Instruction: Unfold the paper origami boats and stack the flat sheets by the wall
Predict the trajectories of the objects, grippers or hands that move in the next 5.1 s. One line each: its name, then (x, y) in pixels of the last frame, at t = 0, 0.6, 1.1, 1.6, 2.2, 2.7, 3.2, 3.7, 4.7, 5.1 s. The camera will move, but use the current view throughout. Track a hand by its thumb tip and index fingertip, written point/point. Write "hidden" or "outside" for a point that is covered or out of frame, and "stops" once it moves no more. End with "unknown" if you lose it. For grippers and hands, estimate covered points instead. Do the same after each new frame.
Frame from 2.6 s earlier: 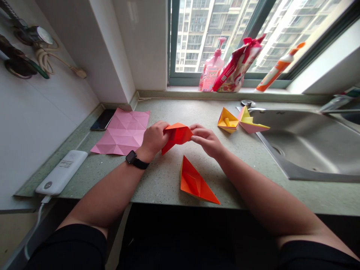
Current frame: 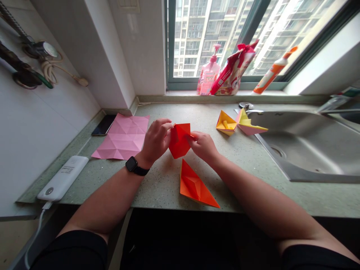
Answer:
orange origami paper: (180, 140) (177, 143) (186, 136) (186, 133) (185, 132) (183, 135) (184, 136) (184, 131) (179, 141) (178, 144)
left hand: (169, 132)/(173, 129) (171, 131)/(175, 131) (172, 132)/(172, 133) (157, 125)/(161, 124) (175, 131)/(177, 133) (171, 128)/(176, 134) (176, 129)/(179, 135) (165, 123)/(168, 130) (156, 136)/(165, 134) (174, 157)/(175, 142)
right hand: (186, 137)/(185, 144) (185, 140)/(184, 146) (192, 134)/(188, 135) (193, 130)/(191, 132) (195, 128)/(192, 131) (195, 135)/(187, 136) (193, 132)/(183, 137) (204, 126)/(197, 128) (200, 131)/(192, 131) (181, 148)/(175, 140)

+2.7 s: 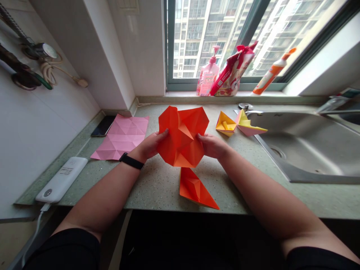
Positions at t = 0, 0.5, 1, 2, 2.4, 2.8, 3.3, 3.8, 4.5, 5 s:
orange origami paper: (182, 136) (183, 137) (184, 132) (178, 141) (178, 145) (178, 145) (177, 145) (181, 146) stops
left hand: (170, 129)/(176, 135) (175, 130)/(178, 135) (165, 124)/(167, 131) (155, 137)/(165, 135) (174, 158)/(175, 143) (169, 158)/(166, 136) (162, 165)/(164, 138) (167, 151)/(164, 141) (178, 148)/(178, 136) (171, 158)/(170, 146)
right hand: (194, 136)/(187, 136) (192, 133)/(183, 138) (203, 127)/(197, 129) (200, 132)/(191, 132) (180, 149)/(175, 141) (177, 151)/(178, 138) (186, 140)/(195, 130) (193, 140)/(201, 129) (183, 143)/(185, 133) (197, 143)/(201, 133)

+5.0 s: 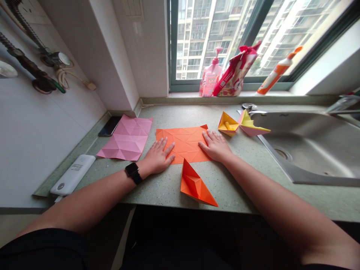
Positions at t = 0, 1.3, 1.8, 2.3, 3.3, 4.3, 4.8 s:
orange origami paper: (184, 144) (171, 129) (149, 134) (128, 138) stops
left hand: (173, 157)/(173, 145) (155, 113)/(151, 117) unknown

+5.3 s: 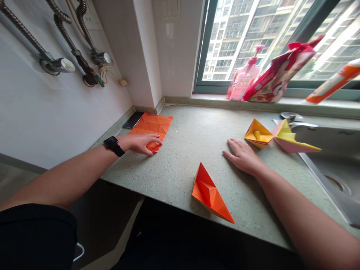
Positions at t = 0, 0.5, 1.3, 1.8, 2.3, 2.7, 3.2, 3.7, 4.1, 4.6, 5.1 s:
orange origami paper boat: (209, 194) (209, 194) (209, 194) (210, 194) (212, 176) (203, 153) (198, 157) (196, 158) (197, 159) (206, 150) (206, 134)
yellow origami paper boat: hidden hidden hidden (196, 185) (201, 166) (197, 150) (196, 141) (194, 144) (193, 145) (191, 158) (196, 182)
left hand: (152, 155)/(162, 147) (163, 129)/(163, 122) (166, 133)/(163, 124) (165, 131)/(159, 122) (163, 129)/(157, 122) (194, 130)/(197, 128) (199, 145)/(199, 142) (199, 147)/(199, 145) (201, 148)/(198, 148) (196, 139)/(194, 146) (195, 137)/(192, 133)
right hand: (222, 152)/(225, 140) (222, 152)/(225, 141) (225, 151)/(222, 143) (206, 180)/(214, 182) (208, 165)/(214, 167) (201, 144)/(205, 147) (202, 148)/(206, 153) (202, 151)/(206, 155) (202, 150)/(206, 155) (213, 140)/(214, 144) (216, 131)/(217, 137)

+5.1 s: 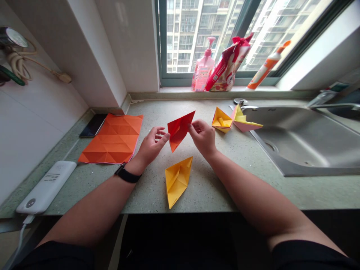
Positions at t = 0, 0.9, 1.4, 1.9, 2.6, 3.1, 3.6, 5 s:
orange origami paper boat: (179, 130) (172, 141) (176, 142) (167, 138) (170, 132) (175, 131) (173, 136) (171, 123)
left hand: (170, 134)/(166, 131) (165, 133)/(163, 139) (168, 137)/(169, 139) (161, 131)/(162, 132) (159, 128)/(159, 134) (161, 125)/(159, 129) (162, 127)/(161, 129) (160, 126)/(169, 127)
right hand: (188, 125)/(190, 130) (179, 133)/(179, 135) (181, 130)/(179, 130) (176, 137)/(179, 139) (195, 120)/(189, 123) (178, 129)/(176, 130) (176, 132)/(174, 133) (182, 129)/(178, 129)

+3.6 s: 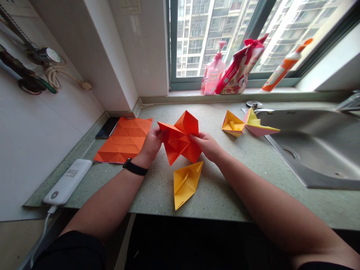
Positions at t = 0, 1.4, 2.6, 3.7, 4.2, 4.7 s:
orange origami paper boat: (181, 139) (179, 126) (184, 129) (194, 119) (193, 118) (189, 129)
left hand: (171, 130)/(170, 131) (170, 128)/(178, 130) (170, 132)/(162, 128) (167, 135)/(162, 137) (159, 129)/(153, 127) (164, 132)/(156, 131)
right hand: (185, 135)/(183, 136) (191, 132)/(186, 132) (205, 125)/(201, 125) (221, 118)/(220, 119) (219, 121)/(220, 119) (217, 121)/(217, 120)

